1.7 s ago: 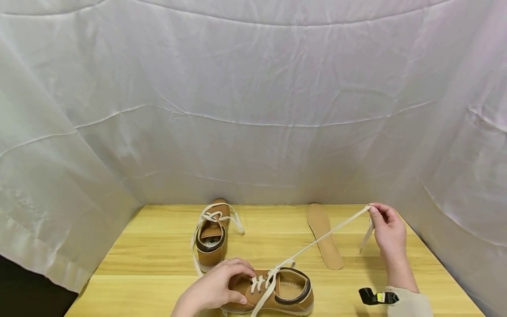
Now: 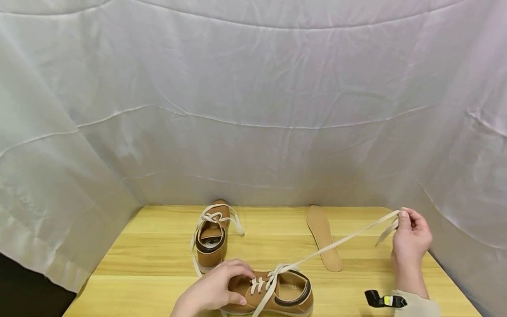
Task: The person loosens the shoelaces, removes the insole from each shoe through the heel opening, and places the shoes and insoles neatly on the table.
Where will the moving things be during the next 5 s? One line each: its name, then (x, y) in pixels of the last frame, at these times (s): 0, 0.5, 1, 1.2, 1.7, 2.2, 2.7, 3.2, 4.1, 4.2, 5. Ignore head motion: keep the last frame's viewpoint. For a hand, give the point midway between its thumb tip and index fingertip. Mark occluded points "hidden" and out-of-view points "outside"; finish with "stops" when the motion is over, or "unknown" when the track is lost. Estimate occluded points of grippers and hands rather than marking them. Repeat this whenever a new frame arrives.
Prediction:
cream flat shoelace: (309, 257) (301, 266) (283, 267) (280, 267) (274, 271) (273, 273) (272, 277) stops
right hand: (402, 209) (354, 204) (301, 223) (288, 237) (286, 242) (274, 260) (272, 266) (270, 277) (267, 273) stops

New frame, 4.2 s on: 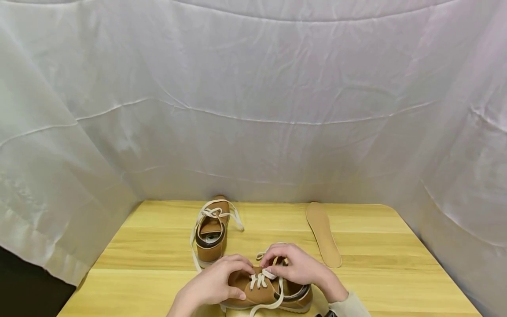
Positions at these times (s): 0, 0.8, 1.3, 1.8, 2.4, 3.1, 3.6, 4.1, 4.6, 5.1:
right hand: (265, 269) (268, 267) (266, 273) (268, 270) (271, 264) (267, 274) (270, 267) (274, 259) (270, 259) (267, 266)

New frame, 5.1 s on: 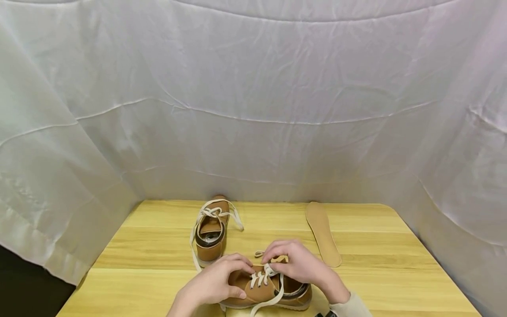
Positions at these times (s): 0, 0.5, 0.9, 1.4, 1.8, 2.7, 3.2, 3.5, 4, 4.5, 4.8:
right hand: (266, 265) (269, 259) (271, 255) (273, 252) (270, 252) (268, 260) (275, 247) (277, 242) (277, 245) (265, 253) (265, 262)

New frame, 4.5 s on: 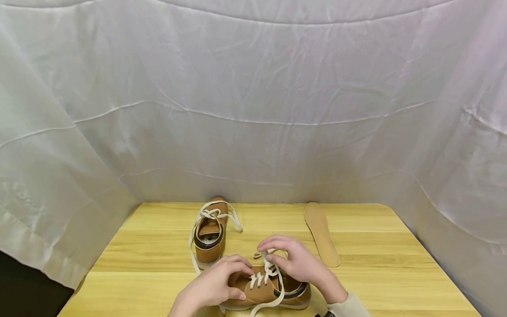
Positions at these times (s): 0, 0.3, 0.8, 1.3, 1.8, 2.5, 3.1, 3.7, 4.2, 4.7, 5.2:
right hand: (264, 254) (264, 263) (265, 263) (270, 254) (280, 238) (287, 234) (271, 244) (267, 260) (270, 253) (277, 242) (289, 230)

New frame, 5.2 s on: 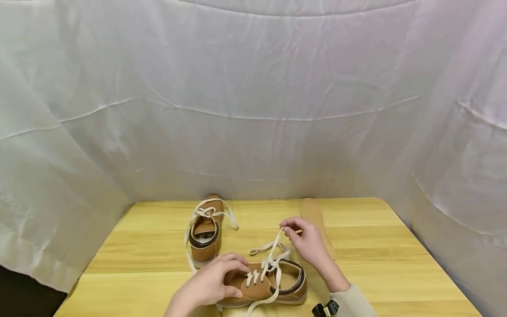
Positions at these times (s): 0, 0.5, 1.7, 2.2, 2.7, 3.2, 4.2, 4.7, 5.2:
right hand: (285, 227) (301, 216) (277, 238) (269, 258) (269, 263) (271, 257) (287, 234) (287, 250) (276, 245)

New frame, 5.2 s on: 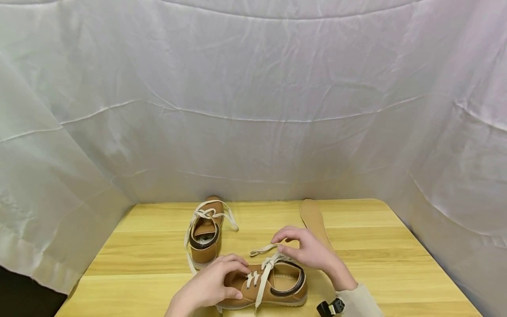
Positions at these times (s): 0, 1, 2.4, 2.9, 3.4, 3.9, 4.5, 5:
right hand: (276, 246) (274, 261) (294, 239) (302, 225) (308, 222) (306, 227) (296, 229) (288, 241)

